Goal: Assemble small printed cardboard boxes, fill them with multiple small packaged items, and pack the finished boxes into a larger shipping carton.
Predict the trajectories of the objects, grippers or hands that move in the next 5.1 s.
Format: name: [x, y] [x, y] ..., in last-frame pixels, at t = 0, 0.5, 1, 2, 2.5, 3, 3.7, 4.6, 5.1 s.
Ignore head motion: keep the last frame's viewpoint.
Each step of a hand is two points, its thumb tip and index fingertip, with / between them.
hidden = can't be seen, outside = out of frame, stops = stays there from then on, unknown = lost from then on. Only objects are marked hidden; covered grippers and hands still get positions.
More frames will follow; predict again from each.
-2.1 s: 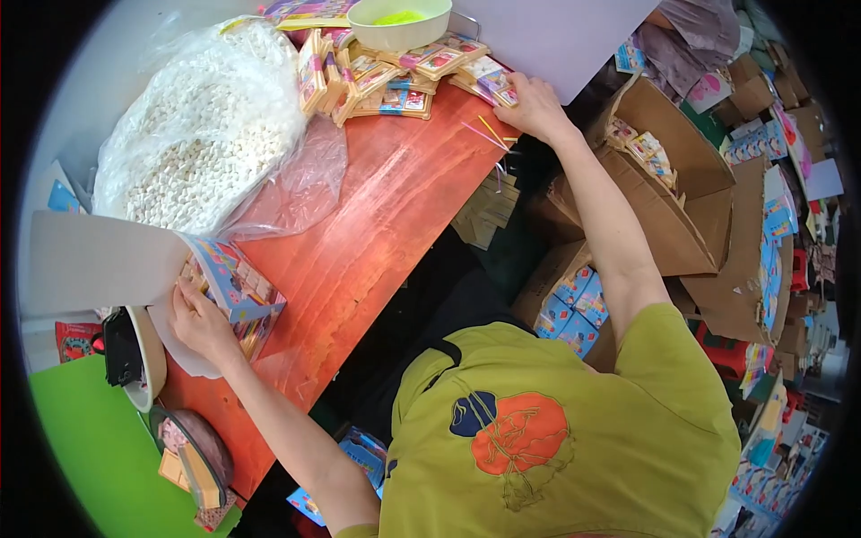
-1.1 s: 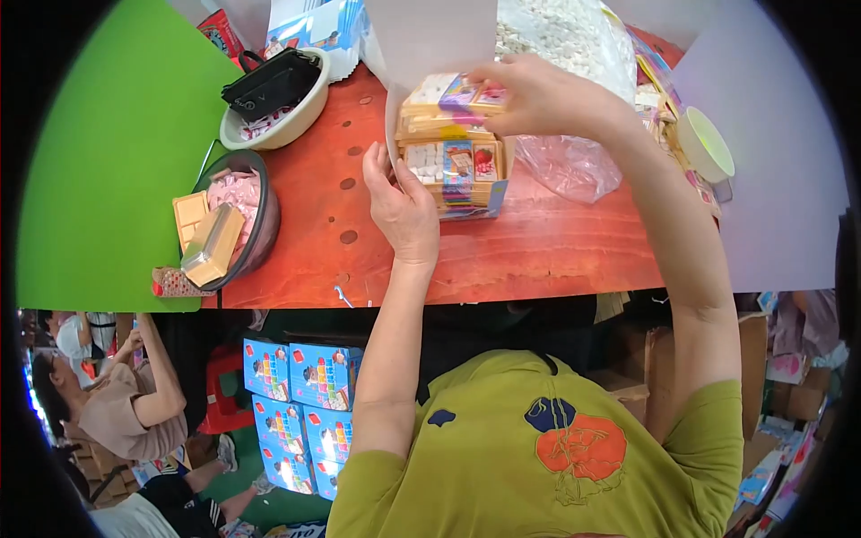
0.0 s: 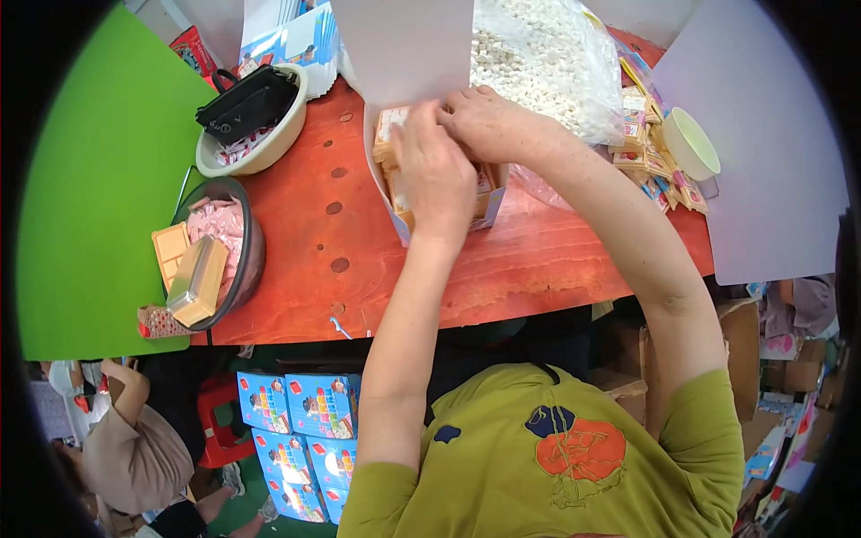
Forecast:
stack of candy packets with purple bands: [410, 129] [433, 116] stops
stack of candy packets with pink bands: hidden hidden [681, 188] [664, 216] [647, 223] [607, 237] [635, 225] [432, 171] [429, 168]
stack of candy packets with pink bands: [627, 116] [627, 116] [627, 116] [634, 122] [600, 232] [605, 245] [631, 231] [434, 187] [430, 182]
left hand: [452, 137]/[439, 105] [447, 140]/[438, 123] [421, 131]/[419, 110] [623, 134]/[611, 135] [597, 274]/[592, 253] [590, 267]/[582, 259] [468, 261]/[459, 249] [405, 209]/[386, 193] [447, 187]/[437, 161]
right hand: [456, 138]/[427, 113] [532, 168]/[519, 146] [686, 198]/[698, 192] [670, 246]/[676, 230] [654, 256]/[657, 238] [602, 270]/[628, 247] [642, 264]/[647, 228] [471, 185]/[433, 149] [464, 183]/[445, 148]

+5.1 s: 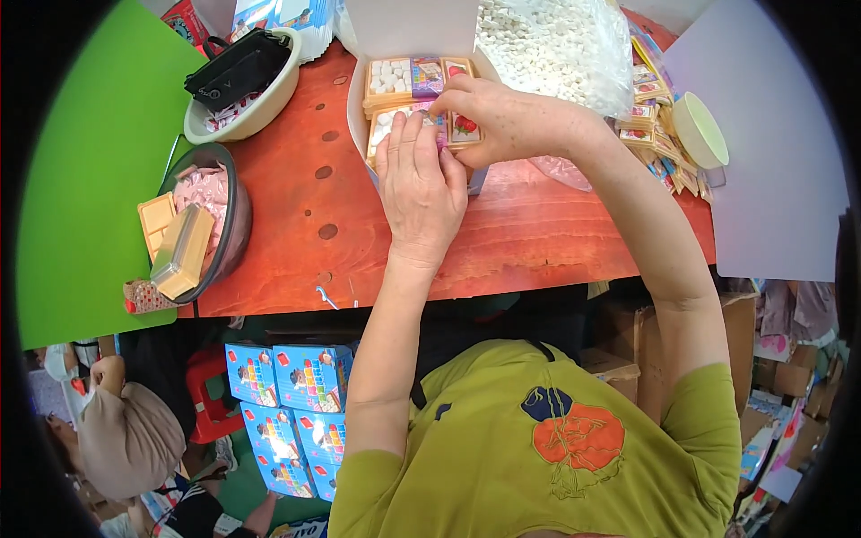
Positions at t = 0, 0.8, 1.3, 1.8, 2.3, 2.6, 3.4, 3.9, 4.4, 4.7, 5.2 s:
small stack of candy packets with pink bands: hidden hidden hidden [666, 148] [645, 141] [651, 144] [621, 200] [620, 197] [628, 212] [475, 96] [415, 104]
left hand: [441, 151]/[433, 123] [461, 141]/[455, 127] [426, 115]/[421, 105] [409, 86]/[406, 74] [538, 255]/[550, 236] [558, 234]/[562, 220] [385, 92]/[393, 80] [428, 92]/[430, 73] [348, 133]/[331, 112] [377, 144]/[357, 128] [374, 150]/[360, 131]
right hand: [461, 148]/[441, 111] [508, 141]/[496, 139] [567, 188]/[558, 169] [655, 157]/[658, 139] [634, 140]/[625, 119] [647, 151]/[640, 133] [636, 239]/[622, 217] [605, 223]/[620, 198] [635, 242]/[631, 206] [523, 132]/[489, 86] [446, 116]/[409, 93]

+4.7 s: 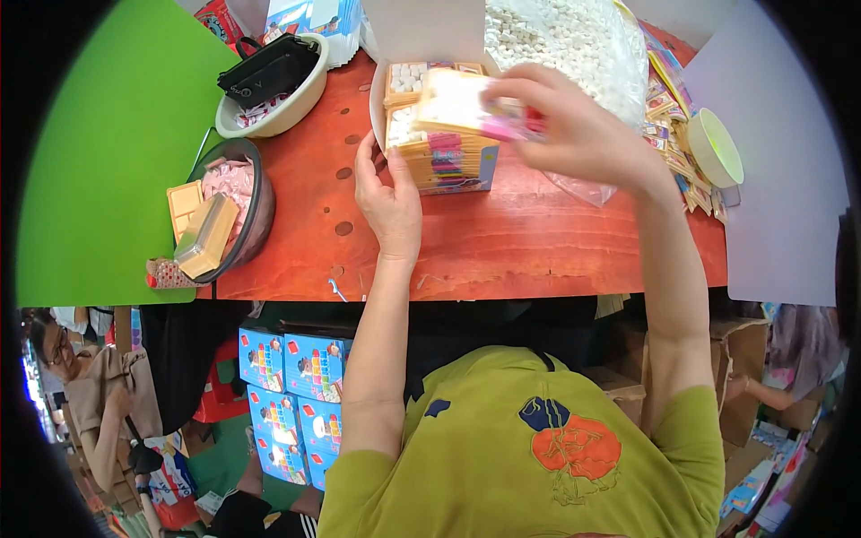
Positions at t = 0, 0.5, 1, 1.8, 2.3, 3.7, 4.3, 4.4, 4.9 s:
small stack of candy packets with pink bands: [474, 108] [427, 114] [417, 122] [466, 117] hidden [435, 120] stops
stack of candy packets with blue bands: [672, 192] [672, 192] [672, 192] [658, 179] [658, 188] [432, 78] [418, 74] [433, 72] [437, 79]
left hand: [393, 149]/[376, 133] [391, 154]/[379, 136] [457, 134]/[442, 105] [458, 127]/[450, 113] unknown
right hand: [528, 143]/[497, 98] [459, 125]/[426, 102] [461, 133]/[442, 120] [658, 200]/[667, 188] [649, 208]/[663, 196] [455, 90]/[450, 77] [414, 80]/[414, 64] [405, 91]/[409, 68] [401, 103]/[411, 73]

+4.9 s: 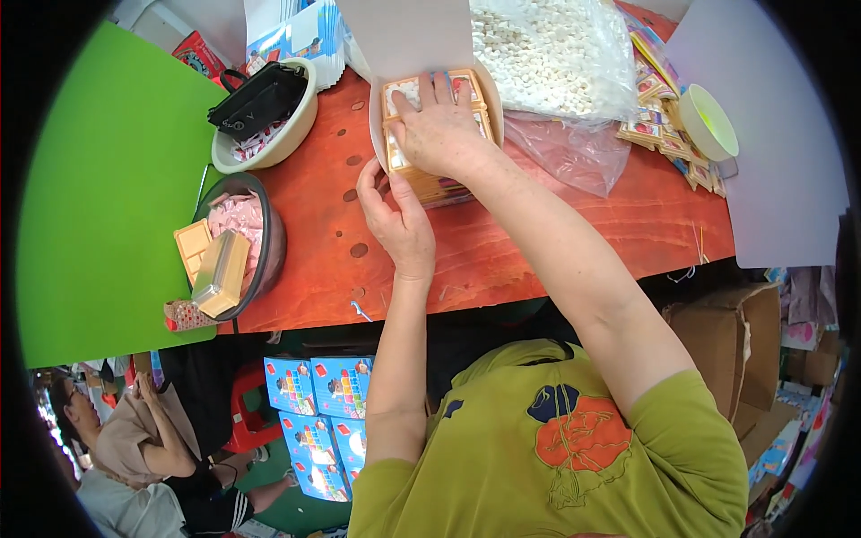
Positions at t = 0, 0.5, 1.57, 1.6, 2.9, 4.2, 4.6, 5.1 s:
blue printed cardboard display box: [437, 140] [441, 142] [432, 141] [428, 141] [446, 146] [494, 192] stops
stack of candy packets with blue bands: [430, 94] [484, 133] stops
left hand: [395, 176]/[377, 158] [392, 143]/[373, 120] [325, 107]/[325, 92] [333, 106]/[338, 93] [429, 111]/[391, 95] [454, 150]/[458, 122] [461, 164]/[448, 127] [480, 230]/[439, 131]
right hand: [397, 120]/[401, 89] [477, 41]/[468, 30] [501, 81]/[483, 81] [499, 79]/[480, 80] [466, 93]/[471, 71] [513, 133]/[515, 118] stops

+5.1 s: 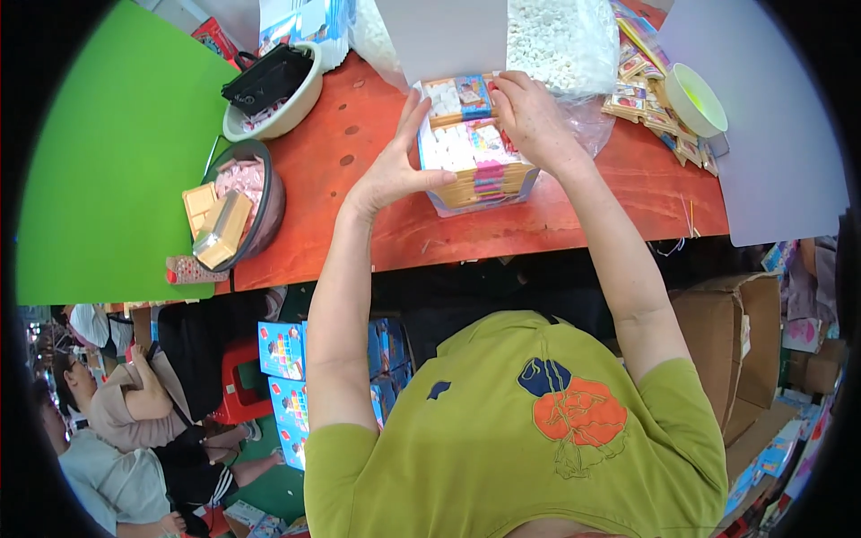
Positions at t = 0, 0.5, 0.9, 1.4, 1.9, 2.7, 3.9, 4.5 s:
blue printed cardboard display box: [475, 151] [475, 144] [478, 139] [481, 122] [478, 144] stops
left hand: [458, 181]/[426, 98] [427, 113]/[408, 82] outside [407, 52]/[415, 35] [431, 141]/[393, 64] [455, 156]/[408, 87] [460, 158]/[402, 83] [462, 159]/[407, 86]
right hand: [497, 96]/[496, 82] [533, 73]/[526, 61] outside [531, 34]/[497, 18] [518, 92]/[508, 49] [513, 133]/[524, 54] [533, 145]/[528, 139] [533, 150]/[531, 142]

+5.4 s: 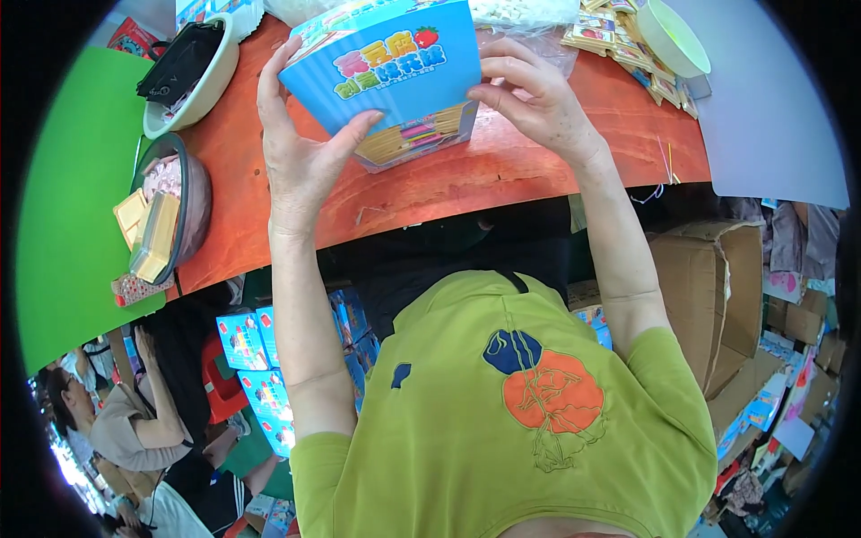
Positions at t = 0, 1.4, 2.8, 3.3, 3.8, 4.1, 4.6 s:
blue printed cardboard display box: [397, 83] [389, 84] [394, 80] [394, 76] [384, 69] [373, 68] [368, 78]
left hand: [380, 113]/[292, 44] [393, 122]/[266, 54] [468, 120]/[465, 116] [404, 139]/[389, 138] [328, 117]/[315, 101] [294, 124]/[289, 107] [276, 81]/[279, 61]
right hand: [473, 94]/[466, 75] [472, 93]/[460, 83] [475, 101]/[464, 90] [474, 91]/[470, 86] [456, 106]/[462, 97] [434, 104]/[438, 81] [428, 30]/[417, 28]

